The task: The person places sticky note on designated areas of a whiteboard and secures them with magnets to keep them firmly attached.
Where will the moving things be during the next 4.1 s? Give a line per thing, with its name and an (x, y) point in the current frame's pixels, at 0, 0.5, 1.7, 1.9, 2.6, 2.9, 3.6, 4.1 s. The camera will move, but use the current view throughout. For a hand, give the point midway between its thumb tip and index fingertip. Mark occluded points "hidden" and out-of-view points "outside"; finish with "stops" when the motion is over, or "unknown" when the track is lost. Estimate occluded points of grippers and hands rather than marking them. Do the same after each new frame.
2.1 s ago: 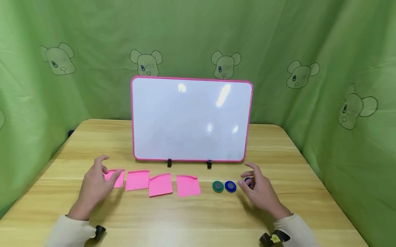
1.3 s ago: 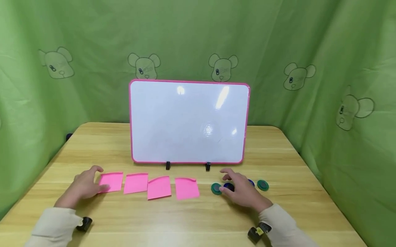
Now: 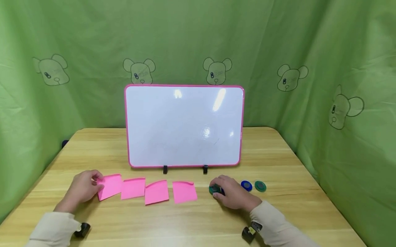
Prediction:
pink sticky note: (110, 187) (108, 179) (108, 170) (109, 168) (111, 161) (112, 158) (121, 150) (127, 143)
green round magnet: (215, 189) (214, 184) (210, 170) (209, 167) (209, 159) (207, 156) (204, 150) (202, 146)
left hand: (114, 183) (111, 177) (115, 164) (115, 162) (116, 154) (118, 151) (125, 144) (130, 137)
right hand: (221, 189) (220, 182) (218, 169) (218, 167) (218, 159) (217, 157) (214, 151) (211, 147)

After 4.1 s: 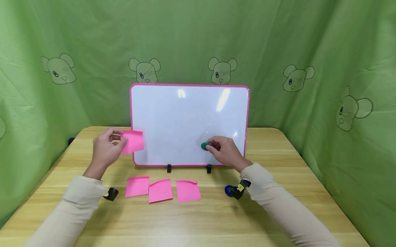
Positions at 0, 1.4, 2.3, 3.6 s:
pink sticky note: (132, 142) (147, 131) (149, 125) (152, 117)
green round magnet: (206, 146) (199, 136) (193, 126) (180, 118)
left hand: (135, 136) (149, 125) (152, 122) (156, 114)
right hand: (216, 147) (209, 136) (204, 126) (191, 117)

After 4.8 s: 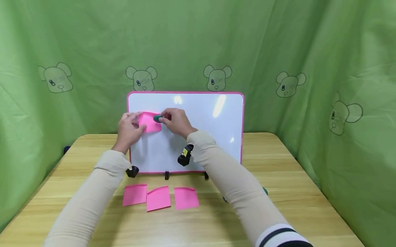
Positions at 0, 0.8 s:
green round magnet: (158, 119) (153, 113)

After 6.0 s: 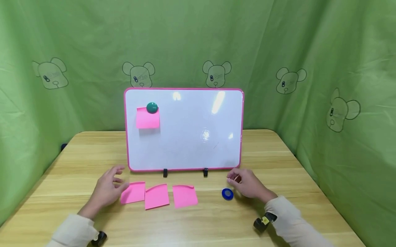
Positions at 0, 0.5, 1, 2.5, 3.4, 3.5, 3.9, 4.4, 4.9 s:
pink sticky note: (133, 193) (133, 193) (133, 192) (132, 192) (131, 183) (132, 182) (133, 178) (137, 174) (142, 171)
blue round magnet: (228, 194) (228, 194) (227, 194) (230, 189) (228, 183) (228, 182) (228, 182) (229, 178) (227, 174)
left hand: (138, 174) (140, 183) (141, 191) (141, 188) (138, 179) (138, 178) (139, 174) (144, 171) (145, 170)
right hand: (236, 179) (235, 187) (234, 192) (235, 187) (233, 185) (233, 185) (235, 182) (235, 178) (234, 175)

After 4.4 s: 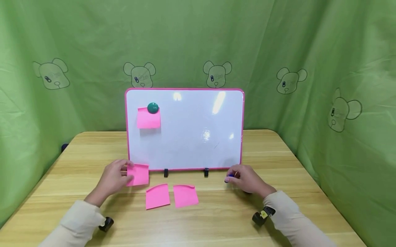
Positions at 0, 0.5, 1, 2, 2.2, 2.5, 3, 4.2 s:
pink sticky note: (138, 174) (143, 171) (145, 166) (154, 158) (156, 157) (159, 155) (166, 151) (176, 142)
blue round magnet: (230, 178) (228, 174) (227, 169) (224, 160) (223, 158) (222, 156) (218, 152) (212, 142)
left hand: (144, 171) (145, 170) (152, 163) (161, 153) (162, 152) (165, 150) (173, 146) (182, 138)
right hand: (235, 178) (234, 175) (234, 170) (233, 161) (232, 159) (231, 156) (227, 153) (221, 143)

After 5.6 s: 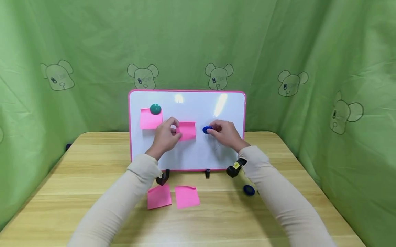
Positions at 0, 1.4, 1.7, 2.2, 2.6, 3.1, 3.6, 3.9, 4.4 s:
pink sticky note: (186, 131) (191, 120) stops
blue round magnet: (207, 130) (198, 117) (197, 114) (195, 110) stops
left hand: (190, 131) (196, 116) stops
right hand: (217, 130) (209, 117) (208, 114) (206, 109) (207, 107) stops

